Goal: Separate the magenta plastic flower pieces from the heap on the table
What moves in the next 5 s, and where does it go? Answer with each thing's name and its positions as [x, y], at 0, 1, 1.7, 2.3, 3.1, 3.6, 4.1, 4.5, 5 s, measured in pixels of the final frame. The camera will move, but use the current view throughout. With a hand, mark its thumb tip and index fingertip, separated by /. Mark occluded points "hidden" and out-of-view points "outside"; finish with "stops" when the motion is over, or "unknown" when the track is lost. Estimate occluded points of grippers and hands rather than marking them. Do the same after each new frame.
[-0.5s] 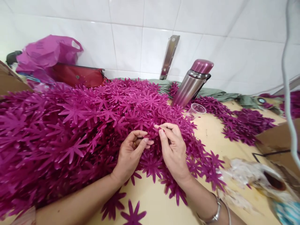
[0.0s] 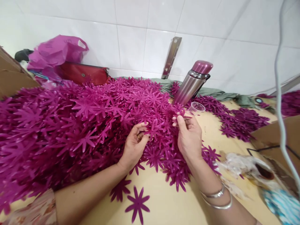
heap of magenta plastic flowers: [89, 131] [89, 131] [89, 131] [82, 122] [95, 120] stops
magenta plastic flower: [138, 204] [138, 204] [200, 174] hidden hidden hidden hidden hidden hidden
magenta plastic flower: hidden hidden hidden hidden hidden hidden [226, 206] [171, 131] [175, 136]
left hand: [149, 134]/[146, 126] [152, 130]/[149, 118] [193, 172]/[205, 175] [152, 117]/[155, 112] [162, 124]/[170, 121] unknown
right hand: [180, 116]/[179, 115] [172, 121]/[173, 114] [180, 118]/[175, 115] [185, 115]/[182, 115] [179, 123]/[173, 117] [188, 121]/[181, 119] [193, 138]/[191, 137] [180, 126]/[178, 124] [178, 133]/[179, 135]

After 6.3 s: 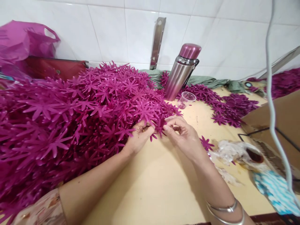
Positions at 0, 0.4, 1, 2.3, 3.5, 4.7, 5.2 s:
magenta plastic flower: [159, 128] [180, 118] hidden hidden hidden hidden hidden
left hand: [158, 125]/[157, 128] [157, 122]/[155, 125] [165, 131]/[163, 124] [161, 127]/[161, 125] [164, 129]/[162, 130] [165, 135]/[167, 129] [157, 135]/[169, 120]
right hand: [165, 126]/[165, 129] [182, 116]/[185, 121] [166, 126]/[164, 127] [193, 109]/[188, 112] [182, 113]/[179, 118] [187, 113]/[189, 113] [199, 115]/[193, 109]

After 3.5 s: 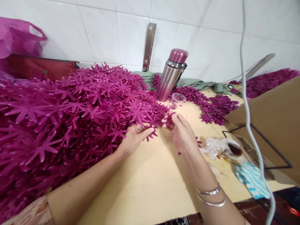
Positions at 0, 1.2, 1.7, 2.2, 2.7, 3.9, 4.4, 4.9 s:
small bunch of magenta flowers: [191, 144] [191, 144] [191, 144] [181, 139] [165, 142] hidden hidden hidden
magenta plastic flower: hidden hidden hidden hidden hidden hidden [184, 120] [179, 126]
left hand: [156, 129]/[154, 129] [157, 134]/[159, 129] [149, 134]/[159, 119] [162, 144]/[165, 133] [159, 138]/[164, 129] [159, 136]/[166, 136] [169, 138]/[168, 131] [174, 146]/[173, 132]
right hand: [172, 113]/[170, 118] [176, 114]/[178, 114] [187, 115]/[182, 109] [184, 144]/[182, 136] [172, 146]/[162, 138] [192, 117]/[194, 113] [182, 120]/[186, 117] [175, 129]/[177, 125]

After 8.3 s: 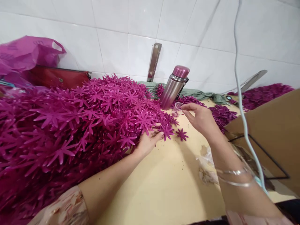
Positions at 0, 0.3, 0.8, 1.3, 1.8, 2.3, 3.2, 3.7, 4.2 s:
magenta plastic flower: [166, 131] [166, 134] [168, 133] [168, 134] [170, 133] [182, 130] hidden hidden hidden
magenta plastic flower: hidden hidden hidden hidden hidden [167, 133] [170, 136] [182, 130] hidden
left hand: [166, 134]/[163, 126] [166, 134]/[164, 128] [167, 134]/[163, 127] [169, 135]/[163, 128] [169, 134]/[164, 129] [164, 133]/[165, 132] [170, 136]/[166, 136] stops
right hand: [182, 112]/[179, 110] [171, 132]/[167, 130] [174, 132]/[173, 128] [170, 134]/[169, 137] [172, 133]/[171, 138] [186, 127]/[185, 130] [171, 135]/[174, 133] [183, 128]/[189, 127] [180, 128]/[182, 129]

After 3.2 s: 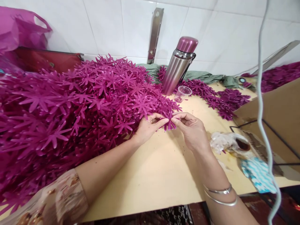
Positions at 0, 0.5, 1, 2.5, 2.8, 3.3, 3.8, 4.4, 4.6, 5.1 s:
magenta plastic flower: [170, 121] [184, 115] hidden hidden hidden hidden hidden hidden hidden hidden
magenta plastic flower: hidden hidden hidden [171, 127] [174, 143] stops
left hand: [169, 120]/[165, 121] [168, 119]/[165, 120] [169, 120]/[164, 122] [168, 120]/[168, 119] [165, 114]/[165, 119] [167, 118]/[163, 120] [169, 121]/[164, 118] [170, 122]/[165, 115] [167, 116]/[167, 115] [169, 119]/[166, 117]
right hand: [171, 119]/[174, 118] [185, 112]/[192, 111] [182, 111]/[184, 113] [171, 115]/[175, 124] [177, 113]/[178, 124] [182, 111]/[182, 113] [181, 113]/[184, 115] [176, 115]/[178, 108] [173, 117]/[175, 113] [171, 117]/[171, 112]

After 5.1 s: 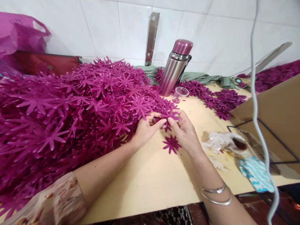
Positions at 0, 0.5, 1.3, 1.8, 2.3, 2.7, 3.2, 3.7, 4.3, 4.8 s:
magenta plastic flower: hidden hidden [168, 114] [177, 115] [184, 114] [181, 118] hidden hidden hidden hidden
left hand: [166, 120]/[164, 118] [164, 118]/[162, 119] [161, 117]/[160, 113] [162, 119]/[161, 114] [159, 116]/[160, 113] [169, 125]/[165, 115] [165, 121]/[166, 118] [156, 115]/[160, 109] [166, 119]/[164, 113] [164, 119]/[162, 110]
right hand: [168, 117]/[168, 113] [179, 114]/[178, 117] [170, 117]/[173, 115] [175, 114]/[178, 114] [185, 109]/[183, 121] [183, 110]/[178, 117] [174, 116]/[177, 111] [181, 112]/[180, 107] [170, 117]/[174, 120] [179, 112]/[181, 118]

